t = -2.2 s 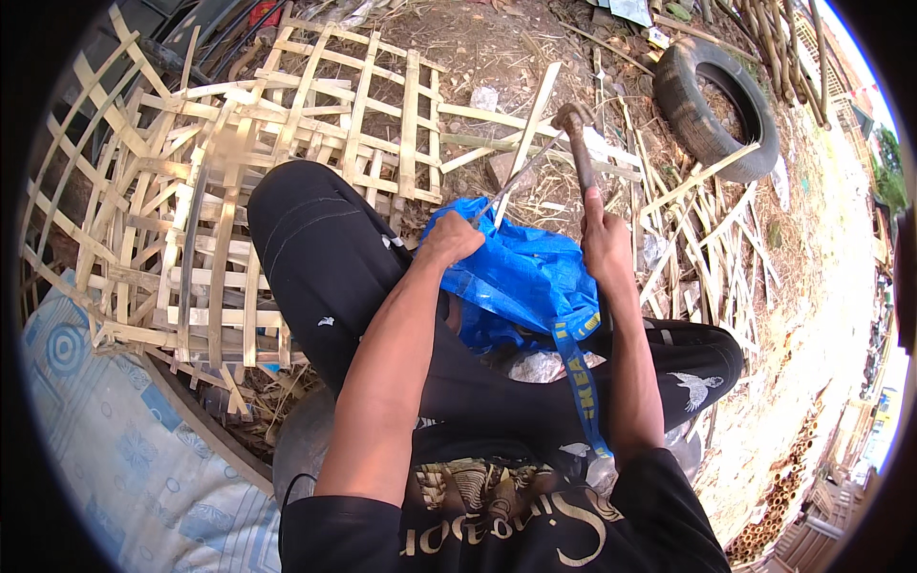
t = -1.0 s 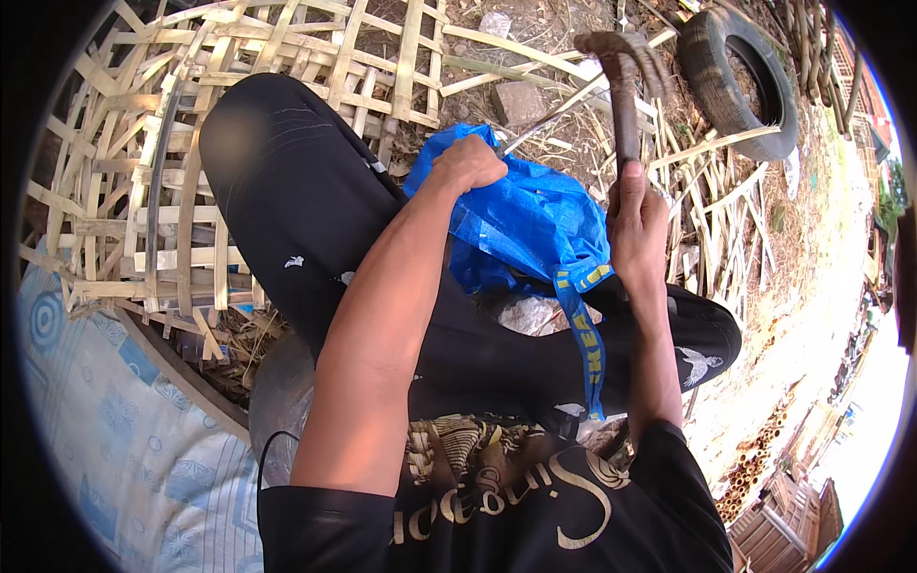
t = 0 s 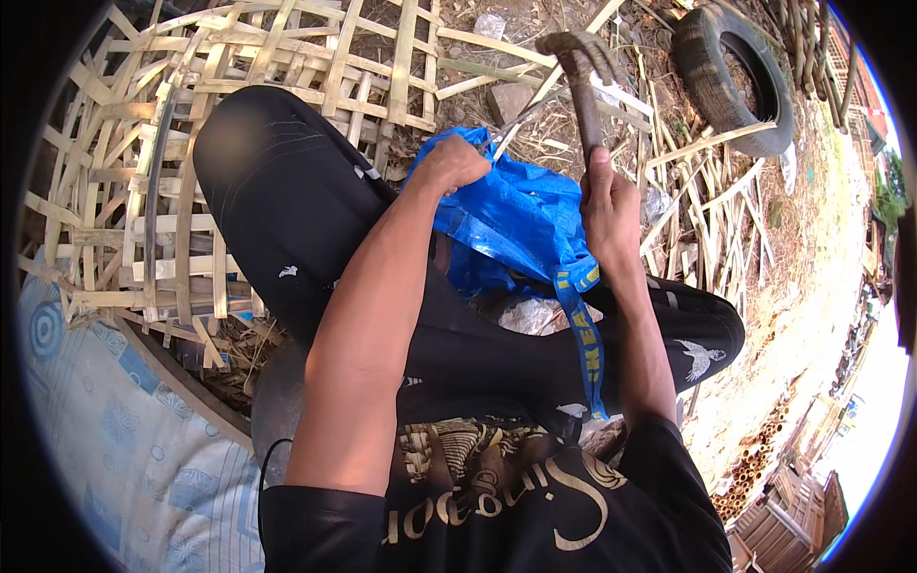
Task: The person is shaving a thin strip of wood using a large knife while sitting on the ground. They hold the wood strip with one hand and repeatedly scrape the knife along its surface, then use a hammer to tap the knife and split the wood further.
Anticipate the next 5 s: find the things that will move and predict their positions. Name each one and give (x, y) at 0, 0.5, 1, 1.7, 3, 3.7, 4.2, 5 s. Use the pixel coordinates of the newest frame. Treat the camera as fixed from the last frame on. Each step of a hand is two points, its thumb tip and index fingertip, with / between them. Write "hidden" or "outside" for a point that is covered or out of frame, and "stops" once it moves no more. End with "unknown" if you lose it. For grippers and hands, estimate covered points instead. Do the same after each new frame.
claw hammer: (590, 132) (554, 164) (569, 157) (575, 154) (611, 160) (604, 157) (721, 101) (713, 109)
large knife with dark handle: (513, 126) (497, 132) (515, 120) (521, 126) (525, 94) (527, 111) (528, 114) (524, 140)
thin bamboo strip: (552, 79) (549, 72) (548, 73) (573, 70) (544, 50) (556, 60) (562, 67) (594, 98)
left hand: (479, 162)/(467, 171) (477, 160)/(468, 170) (483, 158)/(473, 169) (487, 164)/(473, 174) (472, 155)/(457, 150) (474, 175)/(459, 162) (476, 177)/(462, 169) (483, 179)/(471, 177)
right hand: (603, 153)/(588, 207) (577, 164)/(579, 214) (583, 175)/(580, 221) (597, 163)/(588, 217) (621, 159)/(599, 196) (613, 154)/(593, 189) (715, 120)/(664, 155) (669, 127)/(627, 166)

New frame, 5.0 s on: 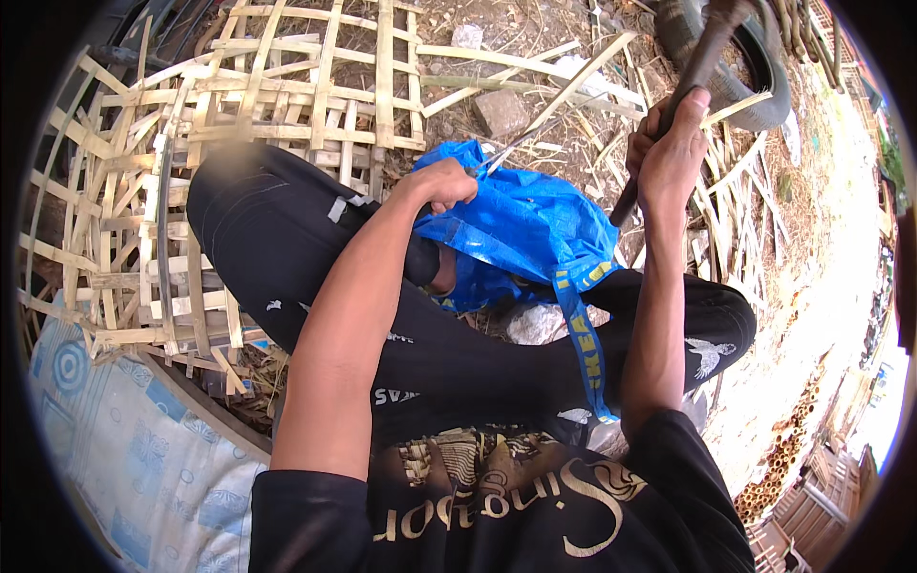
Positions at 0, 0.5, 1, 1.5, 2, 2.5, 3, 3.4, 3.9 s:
claw hammer: (688, 86) (668, 135) (620, 177) (599, 211) stops
large knife with dark handle: (504, 150) (495, 185) (467, 132) (488, 36) outside outside (601, 27) (549, 36) (591, 138)
thin bamboo strip: (562, 97) (517, 46) stops
small bamboo chip: hidden hidden (507, 158) (504, 149) (555, 67) (767, 118) (743, 167) hidden hidden
left hand: (469, 194)/(457, 194) (439, 212)/(431, 216) (412, 158)/(404, 160) (432, 94)/(412, 108) (475, 66)/(457, 86) (614, 121)/(593, 116) (607, 146)/(589, 138) (557, 98)/(536, 134) (539, 117)/(509, 141)
right hand: (643, 113)/(608, 162) (674, 142)/(645, 187) (624, 173)/(610, 202) (511, 165)/(505, 160) (553, 93)/(545, 95) (651, 120)/(630, 108) (641, 141)/(621, 140) (621, 132)/(588, 150) (583, 145)/(557, 182)

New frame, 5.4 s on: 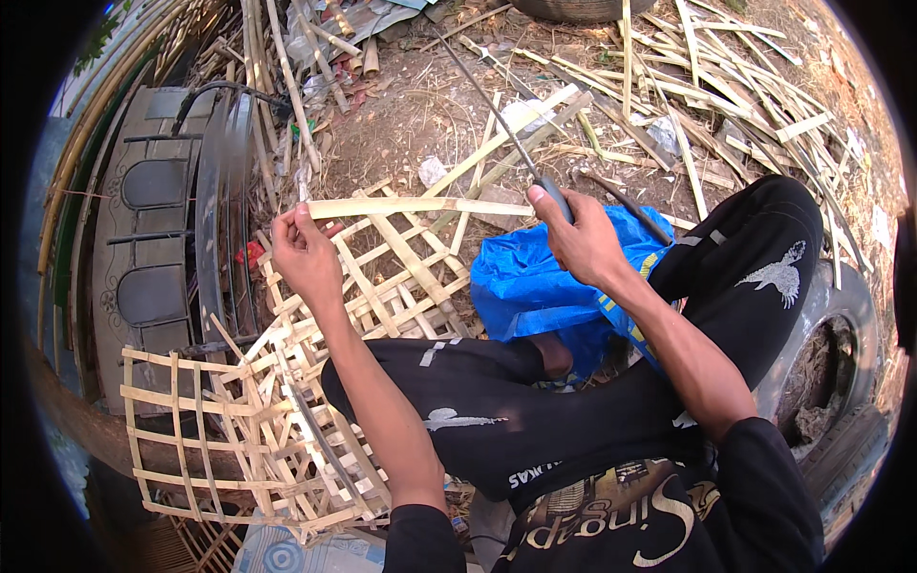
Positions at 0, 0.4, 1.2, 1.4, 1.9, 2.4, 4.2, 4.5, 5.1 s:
large knife with dark handle: (509, 132) (505, 145) (497, 191) (464, 148) (455, 153) (465, 179) (477, 224) (453, 216) (503, 219)
thin bamboo strip: (415, 205) (390, 191) (378, 185) (382, 183) (384, 177) (390, 175) (381, 202) stops
left hand: (298, 205)/(306, 211) (296, 187)/(304, 193) (299, 178)/(303, 186) (300, 171)/(308, 181) (303, 166)/(311, 177) (306, 156)/(309, 167) (293, 203)/(305, 213) (287, 214)/(299, 226) (272, 222)/(288, 208)
right hand: (530, 191)/(548, 232) (533, 192)/(541, 231) (519, 213)/(529, 256) (507, 195)/(510, 243) (512, 202)/(517, 246) (511, 224)/(525, 262) (493, 246)/(514, 285) (486, 258)/(506, 291) (508, 237)/(523, 276)

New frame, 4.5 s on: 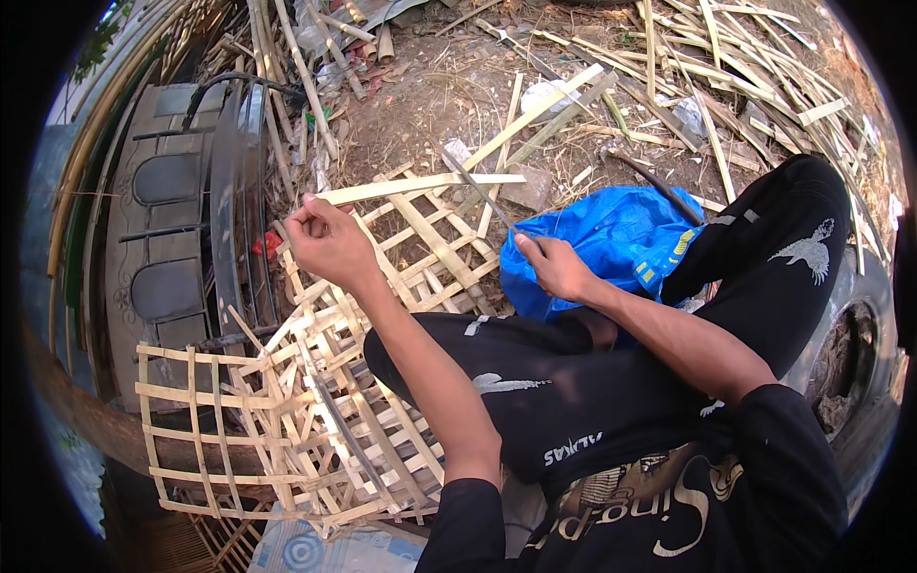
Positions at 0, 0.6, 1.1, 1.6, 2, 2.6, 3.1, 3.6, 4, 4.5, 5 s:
large knife with dark handle: (484, 196) (534, 199) (462, 212) (433, 197) (472, 186) (446, 175) (449, 164) (514, 118) (483, 122) (463, 158) (432, 167)
thin bamboo strip: (415, 183) (413, 183) (413, 193) (416, 191) (417, 188) (420, 212) (423, 203) (439, 159) (449, 142) (445, 147) (433, 168)
left hand: (311, 194)/(324, 207) (295, 204)/(310, 191) (316, 207)/(335, 192) (340, 185)/(352, 173) (347, 183)/(359, 170) (343, 228)/(377, 218) (313, 176)/(353, 206) (320, 118)/(349, 155) (333, 90)/(355, 134) (333, 102)/(357, 146) (315, 135)/(343, 176)
right hand: (520, 238)/(541, 273) (539, 218)/(556, 257) (493, 240)/(518, 269) (485, 240)/(514, 273) (497, 221)/(520, 263) (484, 207)/(516, 249) (490, 200)/(515, 244) (536, 152)/(548, 205) (508, 171)/(515, 215) (495, 209)/(511, 252) (478, 223)/(491, 261)

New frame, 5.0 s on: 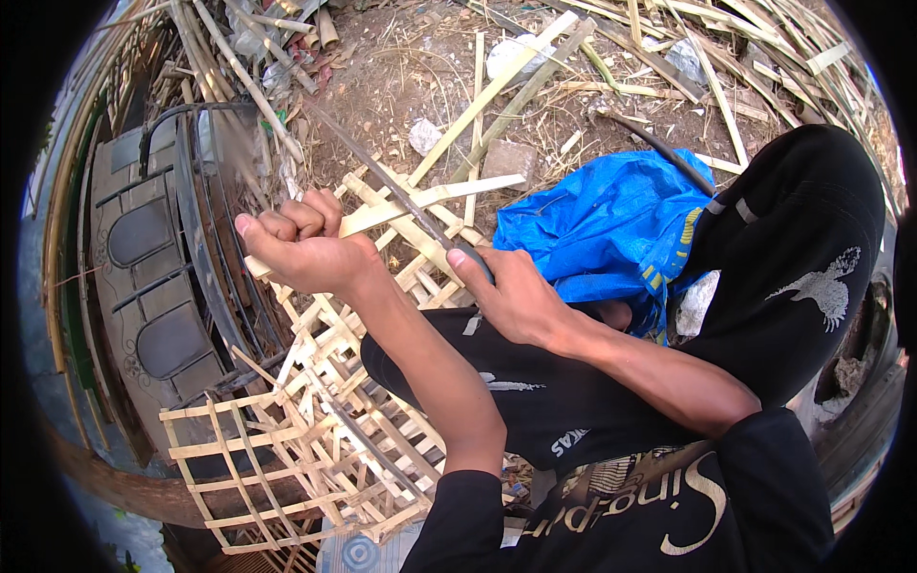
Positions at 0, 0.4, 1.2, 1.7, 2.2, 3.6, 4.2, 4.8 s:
large knife with dark handle: (394, 189) (406, 192) (399, 200) (416, 196) (430, 205) (483, 171) (508, 169) (536, 217)
thin bamboo strip: (390, 209) (390, 215) (393, 232) (396, 229) (397, 229) (405, 219) (405, 210) (402, 222)
left hand: (237, 219)/(287, 250) (238, 229)/(289, 256) (251, 252)/(299, 280) (252, 259)/(297, 285) (244, 260)/(291, 278) (245, 253)/(289, 277) (241, 240)/(278, 263) (259, 266)/(285, 274)
right hand: (460, 251)/(484, 281) (469, 260)/(496, 283) (459, 247)/(493, 284) (473, 255)/(500, 284) (466, 254)/(493, 289) (505, 222)/(515, 257) (525, 217)/(533, 256) (543, 260)/(557, 279)

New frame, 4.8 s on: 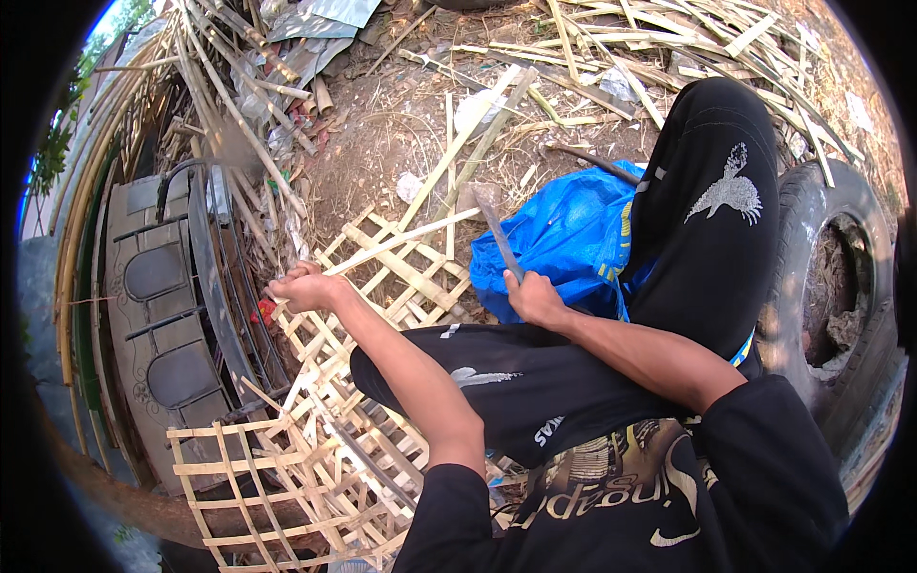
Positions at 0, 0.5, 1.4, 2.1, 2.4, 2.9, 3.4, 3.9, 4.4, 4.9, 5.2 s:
large knife with dark handle: (499, 238) (501, 228) (436, 236) (410, 244) (458, 220) (486, 218) (491, 217) (486, 224) (490, 232) (462, 237) (484, 229)
thin bamboo strip: (387, 245) (374, 252) (384, 225) (384, 247) (380, 238) (383, 236) (377, 245) (374, 249) (378, 247) (382, 242) (379, 236)
left hand: (274, 278)/(294, 284) (268, 298)/(305, 282) (267, 231)/(313, 245) (260, 284)/(296, 295) (260, 261)/(299, 278) (256, 263)/(297, 273) (258, 269)/(297, 278) (260, 273)/(302, 283) (262, 272)/(298, 276) (267, 266)/(296, 279) (272, 254)/(298, 266)
right hand: (507, 272)/(525, 291) (504, 269)/(529, 287) (474, 268)/(499, 287) (466, 278)/(490, 290) (483, 248)/(508, 270) (502, 237)/(527, 267) (504, 245)/(528, 275) (504, 252)/(531, 284) (501, 258)/(529, 292) (487, 275)/(511, 296) (497, 256)/(521, 283)

